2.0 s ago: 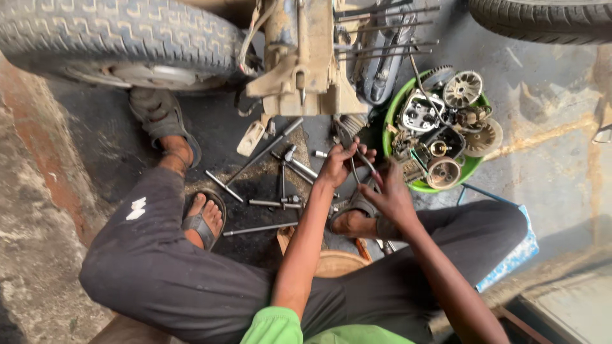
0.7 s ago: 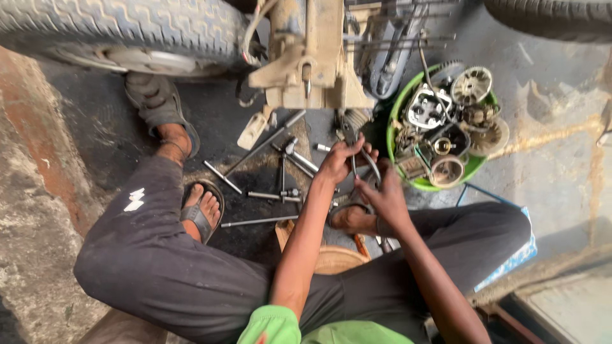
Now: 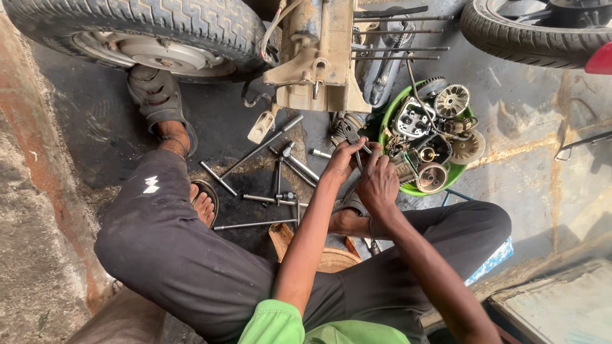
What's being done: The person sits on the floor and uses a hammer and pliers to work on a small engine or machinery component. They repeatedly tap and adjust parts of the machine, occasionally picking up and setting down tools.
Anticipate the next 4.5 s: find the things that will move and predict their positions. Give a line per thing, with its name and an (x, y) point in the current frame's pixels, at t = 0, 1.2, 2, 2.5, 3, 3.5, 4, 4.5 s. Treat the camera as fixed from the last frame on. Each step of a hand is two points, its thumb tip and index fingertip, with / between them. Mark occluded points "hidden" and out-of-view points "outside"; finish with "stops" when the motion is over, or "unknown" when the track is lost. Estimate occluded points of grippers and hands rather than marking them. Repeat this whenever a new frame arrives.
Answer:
metal pliers with one red grip: (360, 153) (360, 155) (350, 164) (352, 152) (340, 157) (354, 164) (349, 159) (363, 160)
left hand: (361, 138)/(366, 140) (358, 132)/(365, 142) (351, 130)/(355, 144) (355, 131)/(361, 144) (345, 140)/(358, 148) (354, 134)/(355, 147) (343, 140)/(356, 146) (327, 146)/(336, 152)
right hand: (369, 175)/(381, 145) (365, 175)/(377, 154) (354, 168)/(341, 175) (359, 177)/(373, 154) (360, 187)/(339, 172) (352, 189)/(373, 166) (348, 188)/(344, 181) (363, 203)/(355, 185)

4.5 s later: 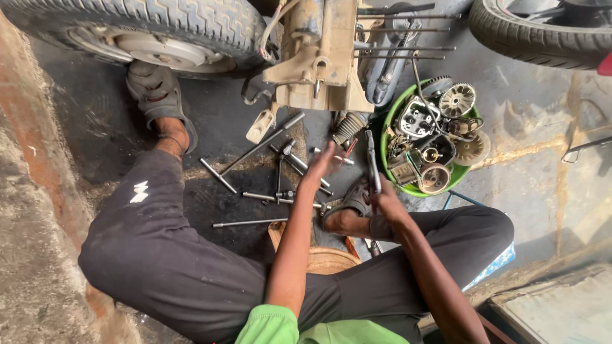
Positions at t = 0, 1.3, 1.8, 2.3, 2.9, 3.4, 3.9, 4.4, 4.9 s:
metal pliers with one red grip: (372, 161) (346, 158) (359, 145) (355, 145) (354, 146) (354, 148) (349, 147) (351, 159) (353, 150)
left hand: (336, 146)/(345, 151) (325, 144)/(331, 142) (333, 148)/(338, 143) (333, 149)/(338, 144) (344, 158)/(349, 153) (345, 146)/(351, 141) (351, 145)/(356, 147) (354, 145)/(362, 152) (367, 155)/(369, 166)
right hand: (372, 205)/(364, 186) (351, 181)/(346, 167) (373, 164)/(368, 151) (372, 164)/(367, 154) (366, 170)/(364, 158) (362, 174)/(362, 162) (355, 176)/(358, 160) (366, 184)/(352, 180) (368, 185)/(367, 172)

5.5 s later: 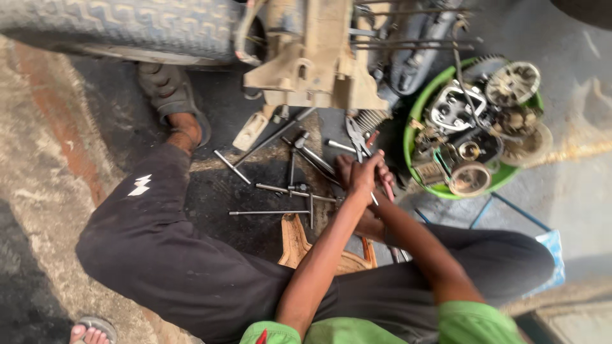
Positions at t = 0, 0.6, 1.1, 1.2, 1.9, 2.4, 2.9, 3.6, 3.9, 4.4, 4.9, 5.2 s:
metal pliers with one red grip: (363, 153) (360, 151) (341, 163) (338, 164) (332, 162) (323, 162) (322, 165) (317, 152) stops
chrome ratchet wrench: (318, 161) (391, 155) (389, 152) (402, 131) (363, 162) (322, 188) stops
left hand: (381, 153)/(379, 166) (379, 151)/(375, 163) (360, 155)/(359, 165) (353, 157)/(353, 166) (341, 153)/(348, 160) (333, 164)/(323, 162) (332, 179)/(318, 160) (373, 131)/(384, 127) (373, 130)/(385, 125) (369, 131)/(381, 125) (368, 132)/(381, 125) (364, 129)/(382, 131)
right hand: (341, 168)/(344, 158) (388, 160)/(393, 155) (389, 150)/(396, 158) (398, 147)/(403, 156) (353, 170)/(363, 153) (377, 145)/(387, 136) (370, 135)/(382, 133) (370, 164)/(372, 154) (367, 166)/(368, 157) (362, 163)/(362, 154) (362, 163)/(362, 155) (356, 160)/(356, 154)

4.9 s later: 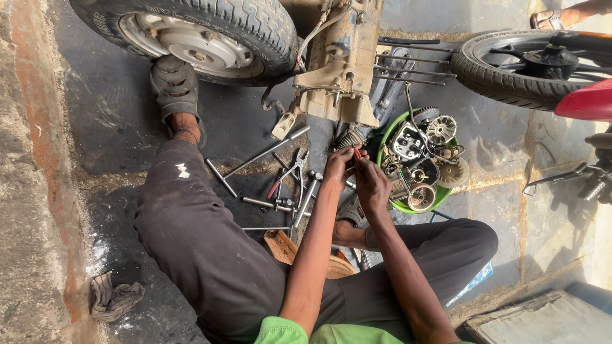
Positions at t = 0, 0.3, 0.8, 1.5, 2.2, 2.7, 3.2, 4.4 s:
metal pliers with one red grip: (294, 169) (294, 169) (294, 169) (293, 172) (377, 172) (480, 172) (391, 212) (371, 207)
small red-handled screwdriver: (358, 155) (354, 152) (355, 156) (354, 159) (348, 157) (342, 163) stops
left hand: (350, 149)/(360, 145) (349, 146)/(364, 149) (352, 139)/(356, 142) (350, 149)/(356, 154) (349, 147)/(355, 151) (339, 152)/(344, 156) (337, 150)/(340, 155) (333, 146)/(337, 150)
right hand: (357, 167)/(360, 159) (351, 165)/(354, 159) (327, 162)/(337, 165) (283, 174)/(295, 169) (335, 177)/(331, 174) (471, 183)/(475, 152) (383, 205)/(381, 197) (359, 198)/(374, 194)

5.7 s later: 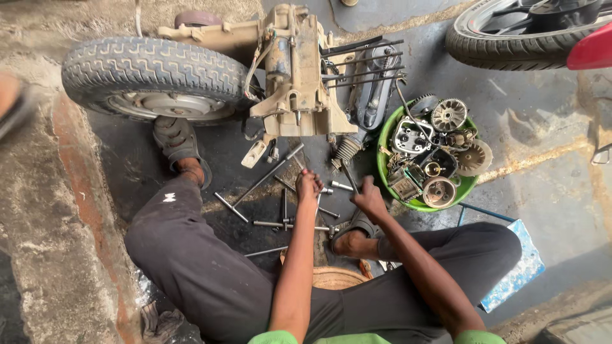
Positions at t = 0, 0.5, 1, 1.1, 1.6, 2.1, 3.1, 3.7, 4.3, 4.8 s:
metal pliers with one red grip: (351, 182) (348, 155) (349, 152) (357, 150) (339, 156) (349, 173) (345, 162) (335, 181) (346, 192) (349, 190)
small red-handled screwdriver: (306, 172) hidden hidden hidden hidden hidden hidden (311, 209) stops
left hand: (313, 171)/(311, 169) (312, 202)/(304, 194) (311, 198)/(301, 187) (310, 197)/(302, 187) (310, 196)/(309, 194) (311, 192)/(310, 191) (309, 192)/(308, 191) (306, 182)/(307, 185) (326, 141)/(324, 145) (308, 169)/(308, 176)
right hand: (354, 194)/(363, 184) (360, 168)/(357, 159) (366, 166)/(360, 157) (370, 161)/(361, 154) (360, 170)/(354, 168) (355, 186)/(346, 173) (355, 178)/(355, 170) (348, 196)/(345, 187) (351, 207)/(347, 204) (359, 199)/(356, 193)

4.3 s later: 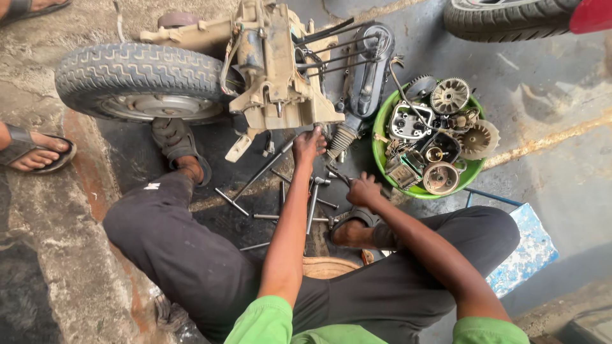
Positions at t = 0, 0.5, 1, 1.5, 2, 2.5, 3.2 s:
metal pliers with one red grip: (344, 179) (348, 177) (360, 174) (356, 169) stops
left hand: (318, 128)/(319, 133) (304, 158)/(306, 165) (318, 164)/(316, 169) (337, 169)/(340, 175) (344, 166)/(345, 173) (331, 156)/(336, 172) (256, 169)/(271, 174)
right hand: (349, 194)/(347, 191) (357, 185)/(356, 180) (353, 183)/(359, 176) (339, 181)/(343, 174) (448, 160)/(460, 162) (449, 116)/(468, 111) (367, 87)/(375, 71)

